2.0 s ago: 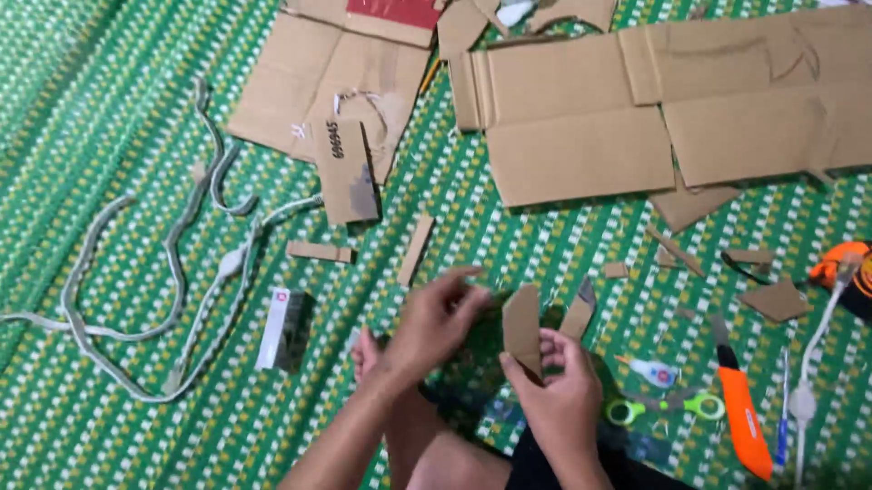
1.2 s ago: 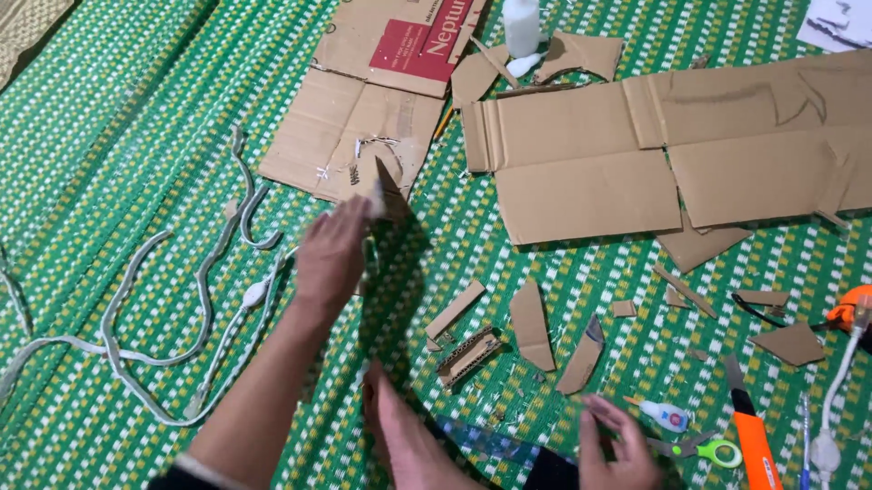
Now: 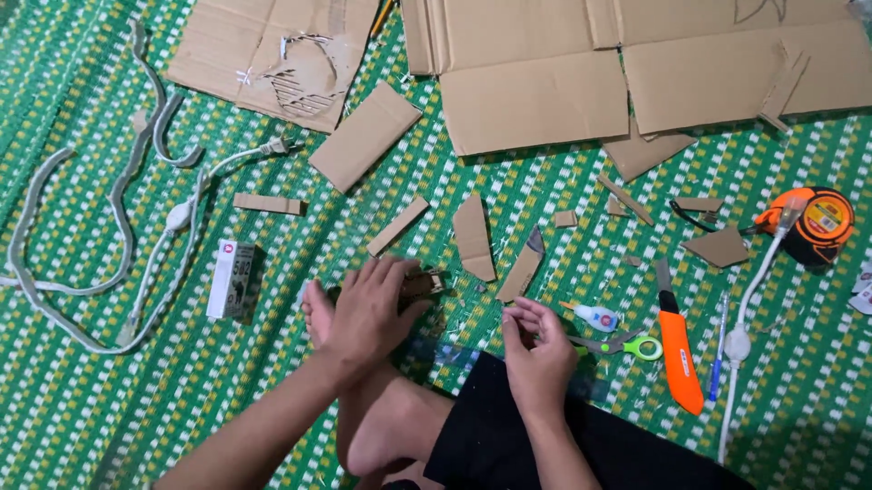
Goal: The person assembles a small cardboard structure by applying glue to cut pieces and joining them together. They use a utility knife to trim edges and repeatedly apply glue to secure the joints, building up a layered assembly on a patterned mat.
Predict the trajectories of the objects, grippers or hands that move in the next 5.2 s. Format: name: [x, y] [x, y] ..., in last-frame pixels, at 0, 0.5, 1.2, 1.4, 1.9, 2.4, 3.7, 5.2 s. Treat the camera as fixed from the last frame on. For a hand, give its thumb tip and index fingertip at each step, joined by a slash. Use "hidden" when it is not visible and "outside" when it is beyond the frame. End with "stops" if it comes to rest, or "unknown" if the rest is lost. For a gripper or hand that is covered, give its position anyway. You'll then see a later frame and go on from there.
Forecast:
cardboard channel assembly: [417, 284] [425, 282] [436, 280] [433, 280] [430, 286] [442, 316] [439, 331] [449, 319]
narrow angled cardboard strip: [520, 269] [520, 269] [520, 269] [524, 269] [480, 339] [453, 367] [427, 385] [437, 350]
left hand: [421, 305]/[414, 260] [472, 256]/[490, 221] [433, 297]/[428, 266] [424, 282]/[424, 262] [420, 284]/[426, 261] [448, 326]/[450, 286] [448, 341]/[450, 312] [456, 328]/[463, 308]
right hand: [505, 322]/[516, 303] [500, 322]/[515, 303] [512, 287]/[555, 271] [511, 277]/[557, 251] [487, 329]/[467, 309] [462, 336]/[443, 351] [442, 359]/[423, 360] [434, 378]/[468, 376]

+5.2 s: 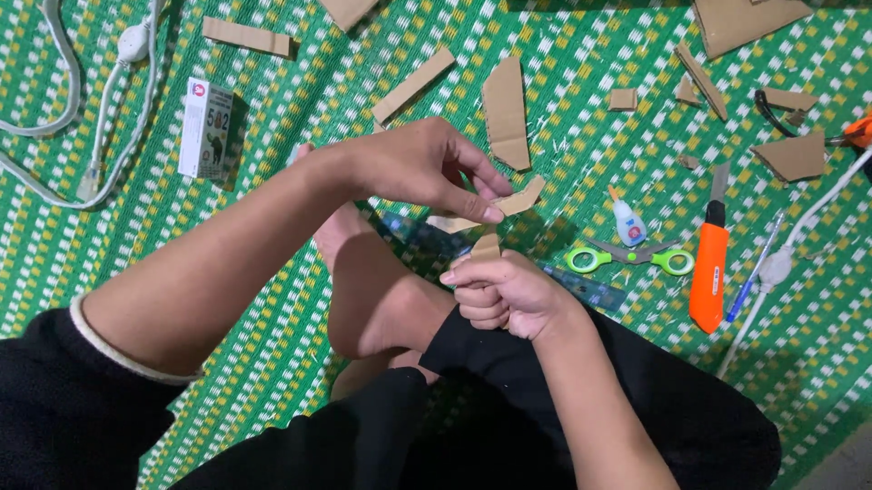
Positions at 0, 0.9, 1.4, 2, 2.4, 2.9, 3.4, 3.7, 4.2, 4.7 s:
cardboard channel assembly: [490, 210] [446, 151] stops
narrow angled cardboard strip: [484, 249] [513, 235] [516, 208] [542, 184] [540, 183] [538, 179] [538, 174] stops
orange utility knife: [710, 259] [710, 259] [710, 259] [629, 249] [563, 234] [555, 230] [555, 224] [555, 223] [550, 226] [548, 226]
left hand: [498, 223]/[503, 198] [525, 249]/[518, 243] [507, 239]/[526, 172] [538, 198]/[536, 190] [534, 191]/[531, 190] [538, 184]/[529, 185] [536, 175]/[524, 183] [538, 170]/[524, 179] stops
right hand: [453, 277]/[495, 279] [462, 286]/[498, 275] [702, 258]/[767, 245] [621, 258]/[639, 237] [563, 254]/[576, 216] [556, 253]/[566, 209] [553, 253]/[563, 207] [555, 254]/[567, 210] [547, 256]/[560, 210] [546, 254]/[560, 212]

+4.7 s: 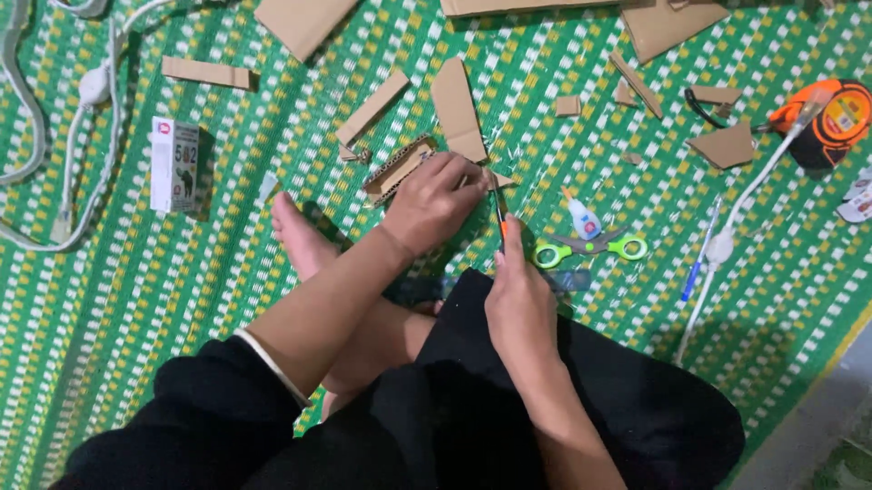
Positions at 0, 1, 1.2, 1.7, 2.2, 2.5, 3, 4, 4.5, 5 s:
narrow angled cardboard strip: [486, 180] [488, 180] [485, 178] [479, 174] [483, 178] [482, 177] [481, 177] [481, 176] [500, 244] [472, 273]
orange utility knife: [503, 229] [518, 255] [522, 245] [504, 223] [502, 239] [511, 246] [510, 228] [572, 268] [679, 230] [679, 230]
left hand: [489, 177]/[474, 188] [486, 183]/[477, 190] [485, 181]/[479, 188] [485, 176]/[473, 185] [481, 176]/[472, 185] [483, 177]/[471, 189] [480, 182]/[475, 189] [483, 182]/[479, 184] [498, 256]/[503, 247] [482, 286]/[490, 275]
right hand: [502, 256]/[512, 216] [514, 276]/[522, 233] [525, 267]/[532, 224] [507, 252]/[512, 211] [508, 265]/[512, 225] [512, 272]/[515, 230] [514, 254]/[515, 211] [562, 268]/[573, 233] [507, 262]/[514, 248] [505, 282]/[490, 275]

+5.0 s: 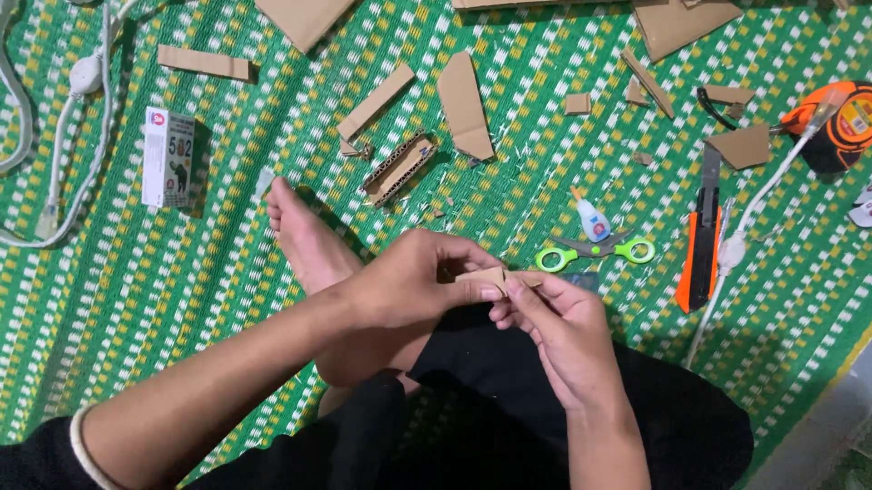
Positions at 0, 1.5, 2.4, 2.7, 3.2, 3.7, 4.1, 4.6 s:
cardboard channel assembly: [399, 169] [399, 169] [444, 202] stops
narrow angled cardboard strip: [484, 282] [419, 263] stops
small white glue bottle: [591, 218] [603, 211] [503, 238] [498, 242] [491, 246] [500, 236] [489, 250] [495, 245]
small triangular cardboard offcut: [526, 280] [685, 149] stops
left hand: [492, 294]/[500, 283] [430, 221]/[416, 203] [420, 239]/[431, 193] [425, 239]/[432, 204] [426, 242]/[433, 205] [423, 244]/[433, 207] stops
right hand: [514, 290]/[498, 282] [597, 220]/[607, 210] [497, 246]/[509, 251] [503, 249]/[512, 255] [504, 255]/[508, 258] [513, 246]/[517, 254] [499, 259]/[504, 269] [510, 252]/[514, 262]

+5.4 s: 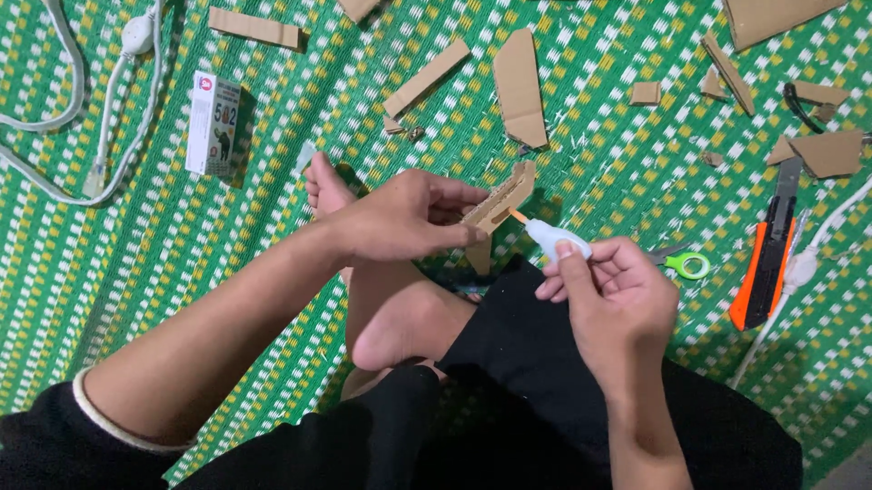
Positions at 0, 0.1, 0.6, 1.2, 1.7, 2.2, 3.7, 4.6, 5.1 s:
cardboard channel assembly: [500, 200] [501, 199] [509, 208] [499, 203] [499, 206] [497, 206] [470, 167] [501, 173] [509, 171]
narrow angled cardboard strip: [480, 256] [480, 256] [480, 256] [480, 256] [480, 256] [480, 256] [480, 256] [519, 239] [520, 240]
small white glue bottle: [556, 240] [541, 248] [614, 229] [554, 248] [561, 246] [546, 255] [671, 217] stops
left hand: [471, 238]/[487, 203] [471, 238]/[487, 205] [485, 245]/[500, 197] [471, 195]/[506, 218] [467, 194]/[504, 220] [466, 196]/[503, 220] [448, 155]/[475, 169] [477, 179]/[495, 188] [483, 190]/[502, 185]
right hand: [569, 249]/[570, 260] [554, 255]/[555, 266] [631, 239]/[620, 244] [561, 269]/[571, 271] [567, 268]/[579, 271] [553, 279]/[569, 283] [459, 250]/[512, 220] [506, 257]/[542, 226] [507, 254]/[549, 224]

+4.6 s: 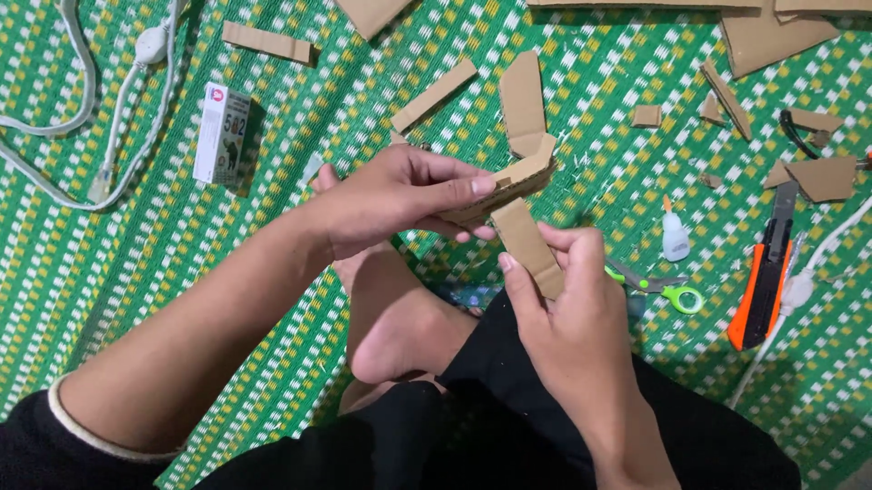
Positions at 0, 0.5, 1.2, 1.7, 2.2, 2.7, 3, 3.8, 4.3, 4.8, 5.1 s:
cardboard channel assembly: [507, 185] [515, 184] [521, 186] [517, 199] [515, 202] [521, 205] [524, 204] [522, 197] [523, 192] [525, 219] [530, 218]
narrow angled cardboard strip: [529, 248] [531, 249] [536, 251] [539, 258] [536, 261] [544, 261] [547, 261] [545, 260] [548, 260] [553, 270] [556, 270]
left hand: [484, 190]/[500, 200] [490, 202]/[508, 198] [492, 215]/[507, 194] [481, 241]/[501, 200] [481, 246]/[500, 204] [481, 255]/[511, 203] [486, 243]/[512, 204] [484, 241]/[504, 200] [482, 231]/[506, 182] [490, 271]/[511, 224] [493, 279]/[532, 206]
right hand: [510, 268]/[546, 238] [511, 265]/[553, 237] [516, 269]/[552, 242] [514, 277]/[551, 247] [512, 277]/[548, 249] [518, 283]/[554, 249] [521, 281]/[557, 250] [520, 280]/[551, 246] [524, 281]/[552, 229] [533, 265]/[530, 255] [535, 265]/[534, 252]

